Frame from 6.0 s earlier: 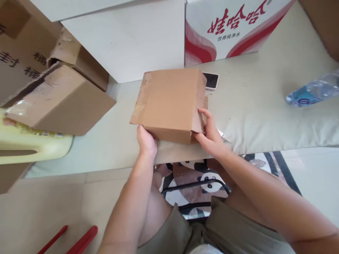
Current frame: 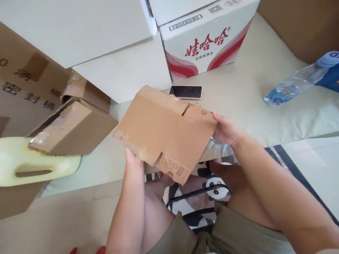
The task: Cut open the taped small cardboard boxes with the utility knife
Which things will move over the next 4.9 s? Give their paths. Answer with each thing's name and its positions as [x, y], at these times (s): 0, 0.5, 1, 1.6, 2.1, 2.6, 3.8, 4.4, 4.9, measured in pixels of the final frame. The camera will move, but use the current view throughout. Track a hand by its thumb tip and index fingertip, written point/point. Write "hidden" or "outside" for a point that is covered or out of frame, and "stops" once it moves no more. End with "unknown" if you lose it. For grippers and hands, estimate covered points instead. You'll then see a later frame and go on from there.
small brown cardboard box: [167, 133] [223, 76] outside hidden hidden hidden hidden hidden hidden
small brown cardboard box: [74, 128] [74, 128] [74, 128] [74, 128] [74, 138] [132, 141] [171, 135] [124, 113] [152, 112]
white utility knife: hidden [194, 133] [194, 133] [194, 133] [194, 133] [194, 133] hidden [199, 128] [221, 115]
left hand: [128, 131]/[138, 129] [135, 130]/[142, 130] [131, 131]/[138, 131] [115, 139]/[118, 141] [97, 153]/[98, 156] [94, 147]/[99, 143] [159, 156]/[156, 141] [113, 138]/[118, 131] [128, 132]/[141, 126]
right hand: [209, 113]/[199, 113] [261, 101]/[262, 104] outside [114, 125]/[114, 116] [84, 124]/[83, 120] [157, 148]/[169, 145] [189, 129]/[191, 113] [200, 134]/[200, 130] [208, 117]/[211, 114]

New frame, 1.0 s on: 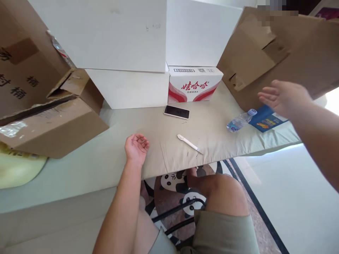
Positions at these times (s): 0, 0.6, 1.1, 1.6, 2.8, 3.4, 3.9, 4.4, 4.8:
small brown cardboard box: [56, 127] [56, 127] [58, 134] [140, 141] [170, 142] [129, 118] [151, 122] [152, 122] [154, 121]
white utility knife: [189, 144] [189, 144] [189, 144] [189, 144] hidden [188, 140] [209, 130] [206, 136] [205, 135]
left hand: [134, 135]/[140, 136] [115, 140]/[119, 142] [88, 153]/[91, 156] [97, 143]/[103, 140] [163, 156]/[161, 144] [125, 136]/[124, 132] [135, 134]/[143, 132] [140, 134]/[149, 131] [140, 134]/[150, 131]
right hand: [264, 85]/[270, 86] [121, 126]/[120, 118] [85, 121]/[85, 116] [168, 146]/[175, 145] [187, 137]/[188, 127] [189, 146]/[188, 143] [201, 130]/[201, 129] [198, 135]/[196, 136] [201, 132]/[195, 132]

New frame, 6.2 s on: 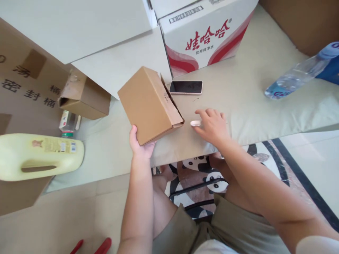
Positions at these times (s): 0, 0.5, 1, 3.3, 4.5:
small brown cardboard box: [150, 106] [178, 112] [179, 115] [176, 145] outside
white utility knife: [200, 123] hidden hidden hidden [198, 132]
left hand: [135, 124]/[145, 120] [149, 127]/[153, 122] [147, 134]/[155, 123] [137, 131]/[152, 137] [120, 130]/[124, 130]
right hand: [194, 124]/[194, 115] [196, 118]/[189, 114] [203, 118]/[194, 119] [210, 107]/[203, 115] outside

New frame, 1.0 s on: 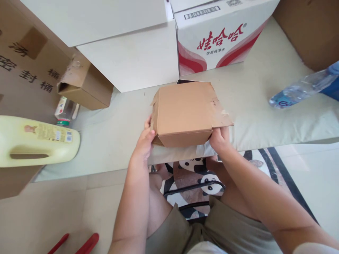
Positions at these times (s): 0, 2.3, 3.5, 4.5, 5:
small brown cardboard box: [186, 113] [180, 144] outside outside [329, 0]
left hand: [152, 130]/[159, 119] [141, 126]/[155, 133] [123, 123]/[127, 123] [119, 122]/[125, 123] [126, 121]/[130, 122]
right hand: [211, 119]/[200, 119] [220, 109]/[210, 116] outside outside unknown

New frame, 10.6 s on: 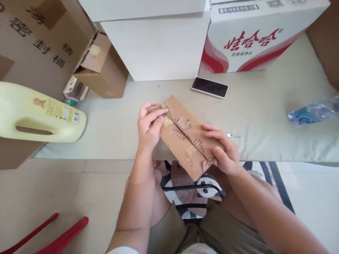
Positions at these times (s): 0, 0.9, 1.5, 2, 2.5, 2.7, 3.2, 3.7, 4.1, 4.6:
small brown cardboard box: [185, 138] [185, 138] [162, 99] [188, 111] [175, 118] [174, 119] [169, 119] [169, 119] [169, 118] [171, 116]
white utility knife: [230, 135] [230, 135] [230, 135] [230, 135] [208, 134] [237, 116] [209, 125] [195, 133] [207, 137] [242, 124]
left hand: [164, 114]/[166, 111] [164, 116]/[162, 108] [139, 107]/[151, 113] [161, 116]/[158, 112] [162, 119]/[167, 113] [161, 118]/[168, 113] [161, 120]/[170, 114] [163, 118]/[171, 113] [161, 117]/[170, 113] [154, 117]/[161, 112]
right hand: [213, 148]/[202, 137] [215, 153]/[200, 134] [193, 155]/[185, 134] [205, 145]/[198, 135] [210, 135]/[206, 131] [231, 120]/[234, 112] [200, 126]/[207, 122] [186, 131]/[184, 131] [193, 132]/[188, 133] [230, 117]/[228, 113]

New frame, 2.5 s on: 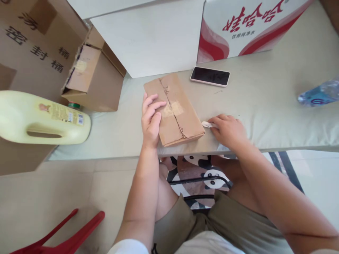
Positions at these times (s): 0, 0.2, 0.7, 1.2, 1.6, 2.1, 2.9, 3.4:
small brown cardboard box: [174, 110] [174, 111] [173, 110] [172, 110] [171, 110] [171, 109] [175, 103] [183, 100]
white utility knife: [211, 125] [239, 103] [208, 113] [195, 123] [207, 126] [245, 110] [231, 106] [231, 106]
left hand: [161, 112]/[166, 106] [160, 112]/[167, 106] [160, 113]/[169, 107] [161, 112]/[170, 106] [160, 111]/[169, 106] [153, 112]/[160, 106] [132, 110]/[144, 109] [148, 113]/[156, 113]
right hand: [213, 126]/[208, 122] [233, 107]/[235, 99] [199, 115]/[205, 110] [186, 122]/[184, 122] [193, 123]/[188, 124] [231, 104]/[230, 100] [198, 122]/[198, 108] [204, 121]/[204, 105]

